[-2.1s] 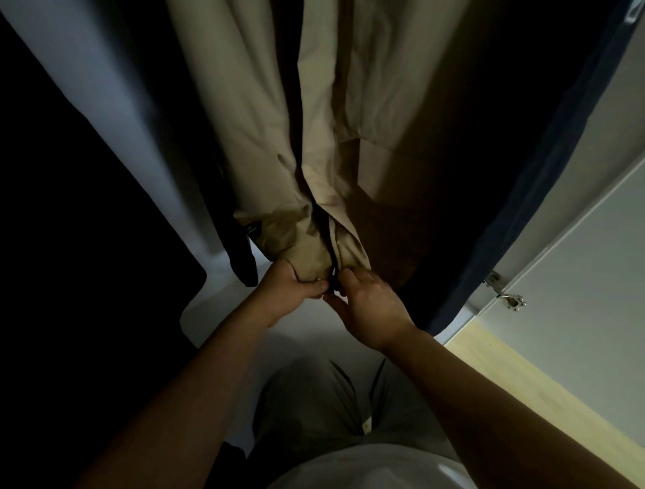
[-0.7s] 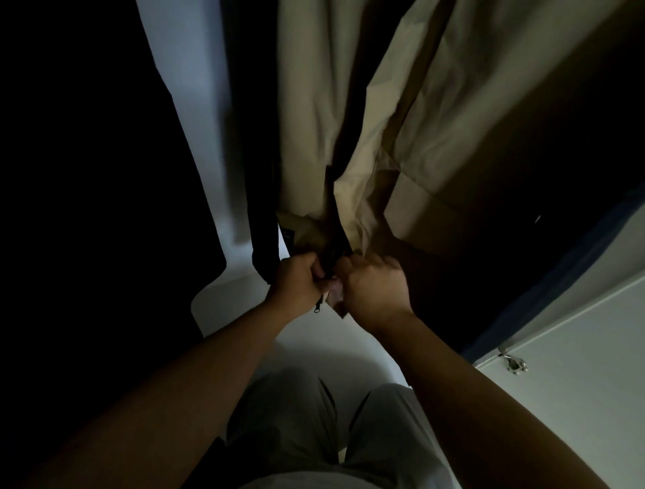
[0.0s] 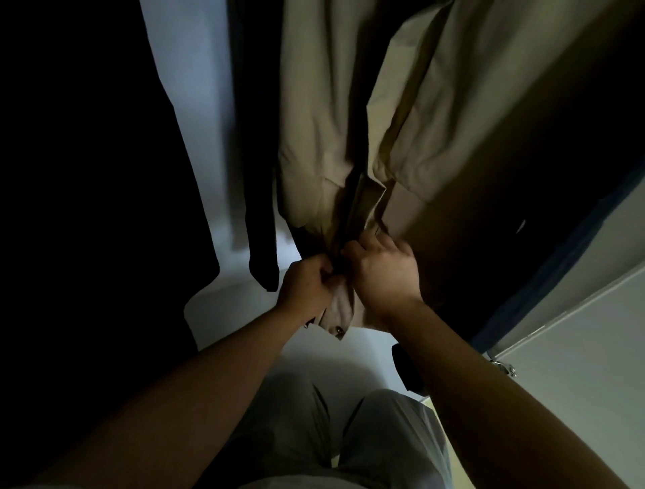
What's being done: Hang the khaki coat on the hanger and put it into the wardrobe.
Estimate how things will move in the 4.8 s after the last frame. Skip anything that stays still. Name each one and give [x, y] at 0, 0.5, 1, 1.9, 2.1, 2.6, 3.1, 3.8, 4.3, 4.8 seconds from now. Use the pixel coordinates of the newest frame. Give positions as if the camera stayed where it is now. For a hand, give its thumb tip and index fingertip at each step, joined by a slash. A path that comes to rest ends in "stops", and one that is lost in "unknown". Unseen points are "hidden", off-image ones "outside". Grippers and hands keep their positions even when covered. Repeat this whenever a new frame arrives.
khaki coat with black shoulders and sleeves: [388, 146] [388, 131] [412, 88] [420, 107] [436, 111] [455, 127] [460, 111] [441, 76] [451, 81] [441, 89]
left hand: [343, 274]/[335, 276] [359, 238]/[345, 241] [387, 180]/[366, 182] [434, 36]/[416, 45] outside outside unknown
right hand: [351, 264]/[352, 252] [369, 233]/[369, 223] [410, 112]/[412, 103] outside outside unknown

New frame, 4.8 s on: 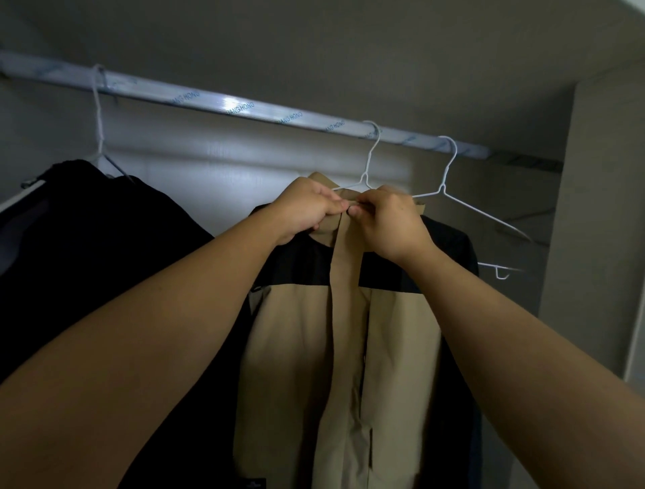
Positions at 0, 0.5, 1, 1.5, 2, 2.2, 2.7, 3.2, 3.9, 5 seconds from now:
khaki coat with black shoulders and sleeves: [343, 353] [358, 349] [359, 320] [351, 376] [365, 382] [362, 383] [363, 381] [363, 366] [354, 349] [379, 320]
left hand: [346, 202]/[342, 205] [311, 279]/[320, 254] outside outside outside outside outside outside [351, 258]/[337, 255] [400, 155]/[389, 170]
right hand: [351, 204]/[354, 204] [368, 295]/[380, 284] outside outside outside outside outside outside [431, 278]/[442, 255] [483, 245]/[480, 237]

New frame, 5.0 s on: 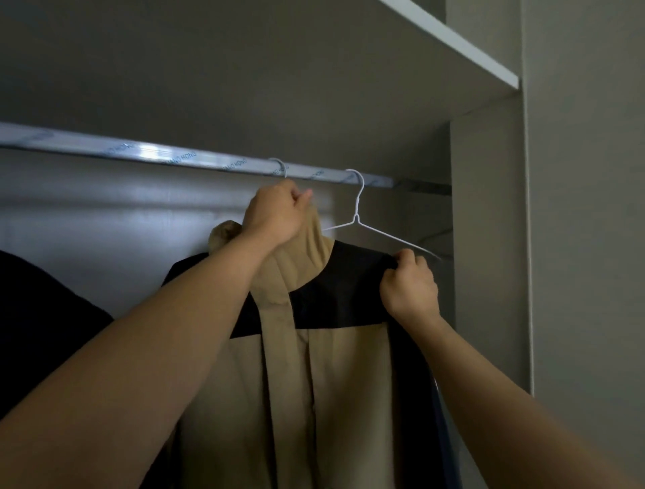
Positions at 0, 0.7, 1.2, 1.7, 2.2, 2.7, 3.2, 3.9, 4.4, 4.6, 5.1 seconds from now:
khaki coat with black shoulders and sleeves: [302, 368] [274, 348] [270, 356] [273, 358] [277, 355] [273, 354] [276, 356] [283, 351] [279, 352] [278, 355] [276, 349]
left hand: [306, 190]/[298, 205] [226, 245]/[236, 240] [200, 211]/[208, 233] [170, 268]/[167, 262] [149, 238]/[157, 245] [198, 241]/[196, 259] [200, 243]/[189, 263] [220, 244]/[217, 257] [211, 246]/[209, 262] [217, 247]/[216, 259] [216, 240]/[217, 252]
right hand: [395, 271]/[393, 262] [310, 222]/[321, 227] [339, 206]/[340, 228] [363, 247]/[370, 266] [362, 243]/[370, 262] [361, 244]/[368, 265] [371, 249]/[373, 269] [342, 239]/[347, 258] [340, 245]/[335, 256] [338, 244]/[335, 256] [332, 243]/[325, 248]

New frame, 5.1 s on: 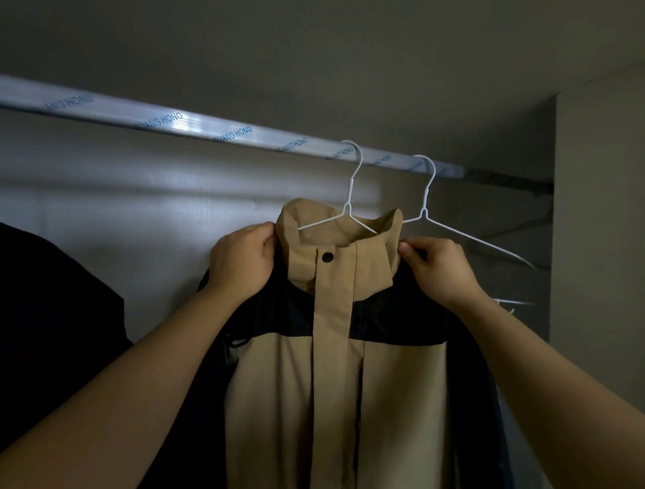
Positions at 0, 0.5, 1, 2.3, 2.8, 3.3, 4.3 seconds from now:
khaki coat with black shoulders and sleeves: [335, 368] [333, 373] [342, 372] [340, 377] [351, 384] [222, 406] [173, 346]
white wire hanger: [347, 214] [347, 214] [347, 214] [347, 214] [353, 206] [183, 196] [136, 203]
white wire hanger: [431, 228] [431, 228] [431, 228] [431, 228] [431, 228] [431, 228] [427, 253]
left hand: [267, 235]/[267, 249] [273, 233]/[273, 243] [262, 241]/[264, 260] [228, 268]/[235, 234] [348, 194]/[345, 218] [188, 179]/[184, 195] [402, 273]/[384, 276]
right hand: [402, 244]/[391, 250] [417, 255]/[415, 272] [418, 247]/[412, 251] [469, 252]/[472, 273] [415, 267]/[407, 277] [241, 273]/[241, 304] [489, 266]/[484, 253]

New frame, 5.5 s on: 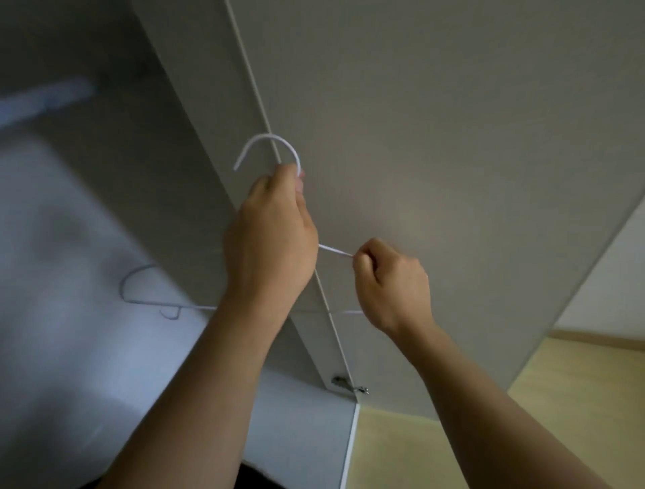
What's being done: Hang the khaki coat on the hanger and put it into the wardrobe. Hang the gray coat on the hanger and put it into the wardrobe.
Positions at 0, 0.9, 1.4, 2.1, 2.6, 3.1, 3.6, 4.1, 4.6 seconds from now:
white wire hanger: [302, 270] outside hidden hidden hidden hidden outside outside outside
left hand: [292, 177]/[299, 172] outside unknown
right hand: [367, 255]/[362, 269] outside unknown

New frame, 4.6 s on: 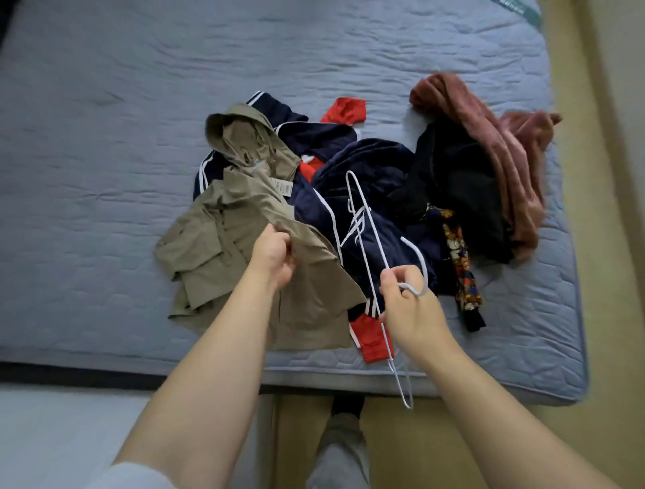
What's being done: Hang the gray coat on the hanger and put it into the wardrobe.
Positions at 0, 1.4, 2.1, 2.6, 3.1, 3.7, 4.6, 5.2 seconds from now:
white wire hanger: [381, 287] outside hidden outside hidden hidden hidden hidden
gray-olive hooded coat: [252, 247] outside hidden hidden hidden hidden hidden hidden
right hand: [387, 269]/[382, 282] outside unknown

